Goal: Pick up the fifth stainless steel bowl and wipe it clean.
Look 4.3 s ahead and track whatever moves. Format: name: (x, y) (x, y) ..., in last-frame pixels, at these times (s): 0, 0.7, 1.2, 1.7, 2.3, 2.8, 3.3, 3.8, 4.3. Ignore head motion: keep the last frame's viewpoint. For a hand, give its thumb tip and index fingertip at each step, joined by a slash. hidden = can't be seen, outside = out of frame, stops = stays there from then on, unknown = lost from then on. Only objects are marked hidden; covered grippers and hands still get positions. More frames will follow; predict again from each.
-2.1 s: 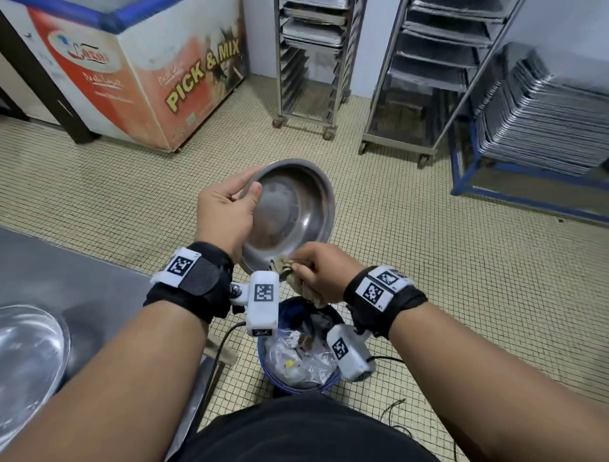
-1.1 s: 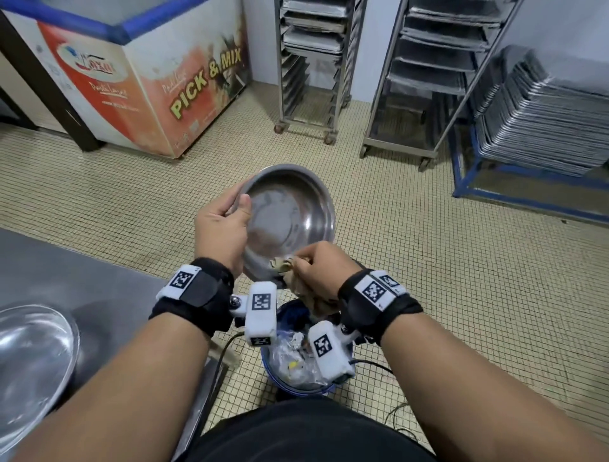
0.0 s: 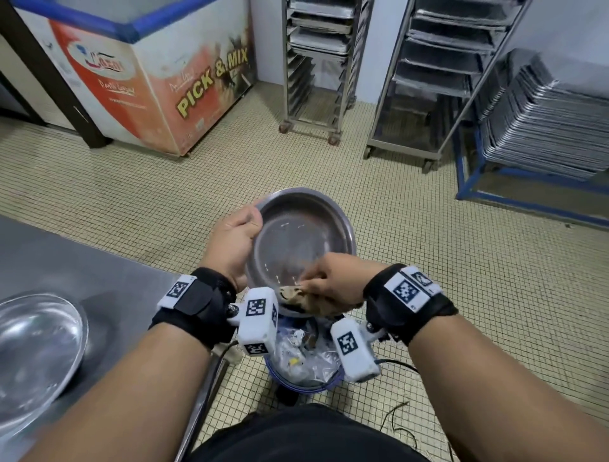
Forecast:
small stainless steel bowl: (300, 243) (305, 266) (305, 258) (301, 243) (300, 262) (296, 239) (300, 240) (311, 245) (300, 254)
beige wiping cloth: (306, 299) (369, 218) (361, 199) (360, 213) (349, 204) (368, 223) (352, 231) (372, 241) (353, 245)
left hand: (256, 212)/(276, 210) (284, 202)/(278, 221) (262, 207)/(278, 213) (253, 204)/(268, 195) (265, 210)/(281, 216) (243, 220)/(256, 213) (252, 216)/(265, 203) (278, 205)/(276, 228) (251, 210)/(272, 219)
right hand: (302, 282)/(300, 291) (381, 210)/(375, 201) (375, 204)/(367, 195) (373, 216)/(363, 220) (363, 207)/(356, 213) (375, 223)/(371, 219) (354, 229)/(348, 223) (380, 225)/(378, 219) (360, 240)/(360, 228)

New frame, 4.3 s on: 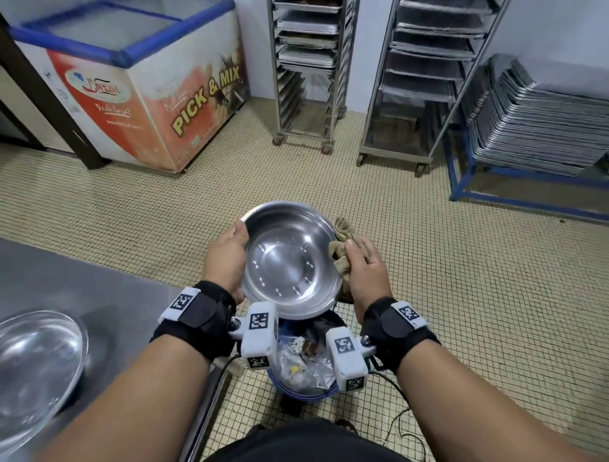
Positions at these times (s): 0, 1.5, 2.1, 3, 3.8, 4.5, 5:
small stainless steel bowl: (289, 259) (289, 248) (263, 239) (287, 234) (289, 212) (258, 229) (244, 236)
beige wiping cloth: (341, 248) (344, 236) (335, 255) (283, 282) (370, 231) (261, 271) (288, 299)
left hand: (240, 219)/(261, 226) (241, 223)/(255, 226) (215, 231)/(216, 225) (253, 212)/(257, 194) (248, 179)/(261, 163) (231, 202)/(238, 185) (221, 223)/(224, 199)
right hand: (347, 242)/(346, 231) (345, 234)/(348, 218) (335, 239)/(327, 232) (287, 279)/(291, 284) (381, 214)/(373, 210) (258, 267)/(264, 270) (290, 297)/(293, 305)

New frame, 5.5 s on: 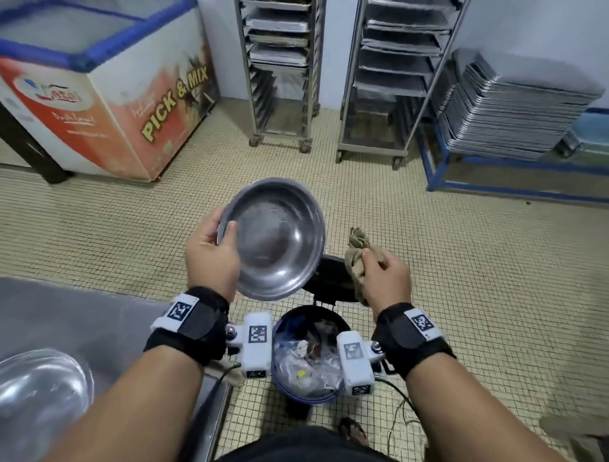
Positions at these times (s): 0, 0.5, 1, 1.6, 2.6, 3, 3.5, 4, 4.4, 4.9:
small stainless steel bowl: (272, 238) (324, 227) (288, 215) (318, 218) (315, 237) (302, 233) (301, 182) (316, 206) (304, 226) (307, 234)
beige wiping cloth: (358, 262) (318, 232) (325, 275) (365, 278) (342, 199) (320, 189) (328, 252) (351, 228) (325, 218) (336, 201)
left hand: (232, 224)/(233, 201) (293, 217)/(307, 186) (257, 203)/(262, 172) (312, 273)/(311, 226) (292, 202)/(307, 224) (285, 191)/(302, 209) (254, 159)/(273, 184) (291, 233)/(307, 182) (273, 186)/(289, 216) (281, 192)/(302, 211)
right hand: (367, 247)/(360, 252) (322, 236)/(323, 230) (326, 275)/(326, 282) (360, 242)/(352, 255) (346, 192)/(340, 197) (322, 193)/(319, 186) (328, 220)/(317, 225) (367, 205)/(356, 202) (324, 224)/(317, 217) (335, 207)/(328, 200)

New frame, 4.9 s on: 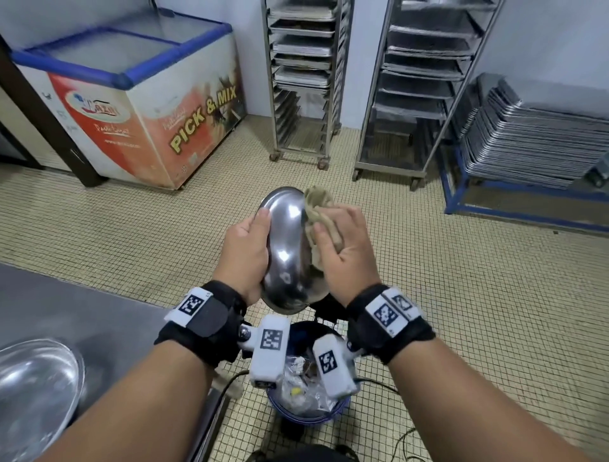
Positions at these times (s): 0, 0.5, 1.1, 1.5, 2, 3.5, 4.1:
small stainless steel bowl: (290, 250) (302, 222) (294, 237) (304, 228) (297, 242) (288, 234) (284, 257)
beige wiping cloth: (320, 219) (350, 262) (346, 268) (354, 267) (346, 236) (318, 292) (314, 237)
left hand: (267, 208)/(287, 227) (268, 182)/(287, 208) (263, 204)/(271, 207) (269, 222)/(272, 192) (268, 188)/(286, 197) (258, 214)/(253, 186) (255, 226)/(267, 218)
right hand: (318, 224)/(313, 218) (351, 222)/(333, 231) (360, 245)/(349, 235) (366, 244)/(354, 236) (350, 225)/(345, 217) (303, 273)/(312, 273) (311, 230)/(313, 211)

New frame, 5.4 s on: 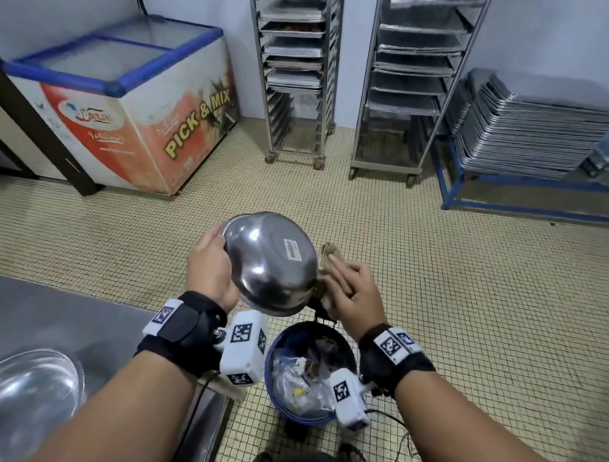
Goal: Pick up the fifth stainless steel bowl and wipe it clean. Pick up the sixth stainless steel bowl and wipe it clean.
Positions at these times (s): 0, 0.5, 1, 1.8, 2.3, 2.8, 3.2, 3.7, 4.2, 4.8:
small stainless steel bowl: (270, 263) (282, 259) (282, 243) (291, 213) (311, 236) (305, 253) (193, 330) outside outside outside
beige wiping cloth: (327, 267) (333, 254) (317, 229) (331, 234) (348, 271) (353, 273) (260, 324) outside outside outside
left hand: (227, 242)/(224, 218) (239, 222)/(248, 207) (255, 201)/(265, 186) (269, 182)/(275, 163) (262, 218)/(277, 224) (249, 243)/(257, 229) (144, 375)/(137, 355) outside unknown
right hand: (320, 277)/(327, 255) (328, 250)/(334, 237) (311, 225)/(319, 200) (341, 193)/(328, 199) (356, 235)/(340, 248) (365, 217)/(334, 243) (238, 275)/(228, 300) outside outside outside

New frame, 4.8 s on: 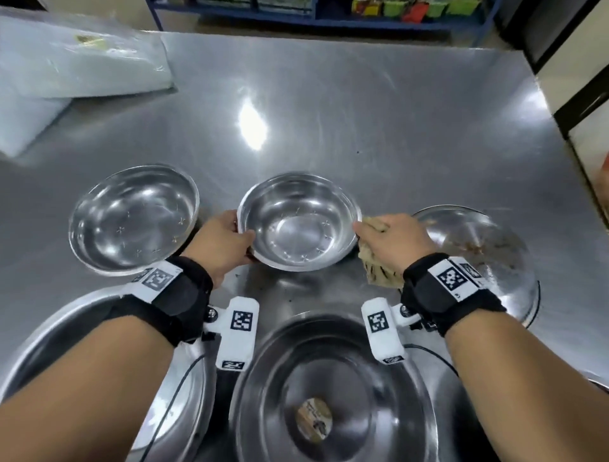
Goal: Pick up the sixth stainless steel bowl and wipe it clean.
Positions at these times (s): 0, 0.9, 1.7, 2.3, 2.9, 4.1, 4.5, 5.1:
beige wiping cloth: (378, 257) (603, 323) (560, 310) outside outside outside outside outside
stainless steel bowl with brown crumbs: (476, 259) (476, 259) (468, 268) (510, 268) outside outside outside outside
left hand: (254, 238)/(263, 225) (424, 234)/(419, 219) (423, 221)/(414, 224) (428, 222)/(433, 229) outside outside outside outside
right hand: (355, 220)/(364, 239) outside/(595, 296) (550, 272)/(559, 294) outside outside outside outside outside

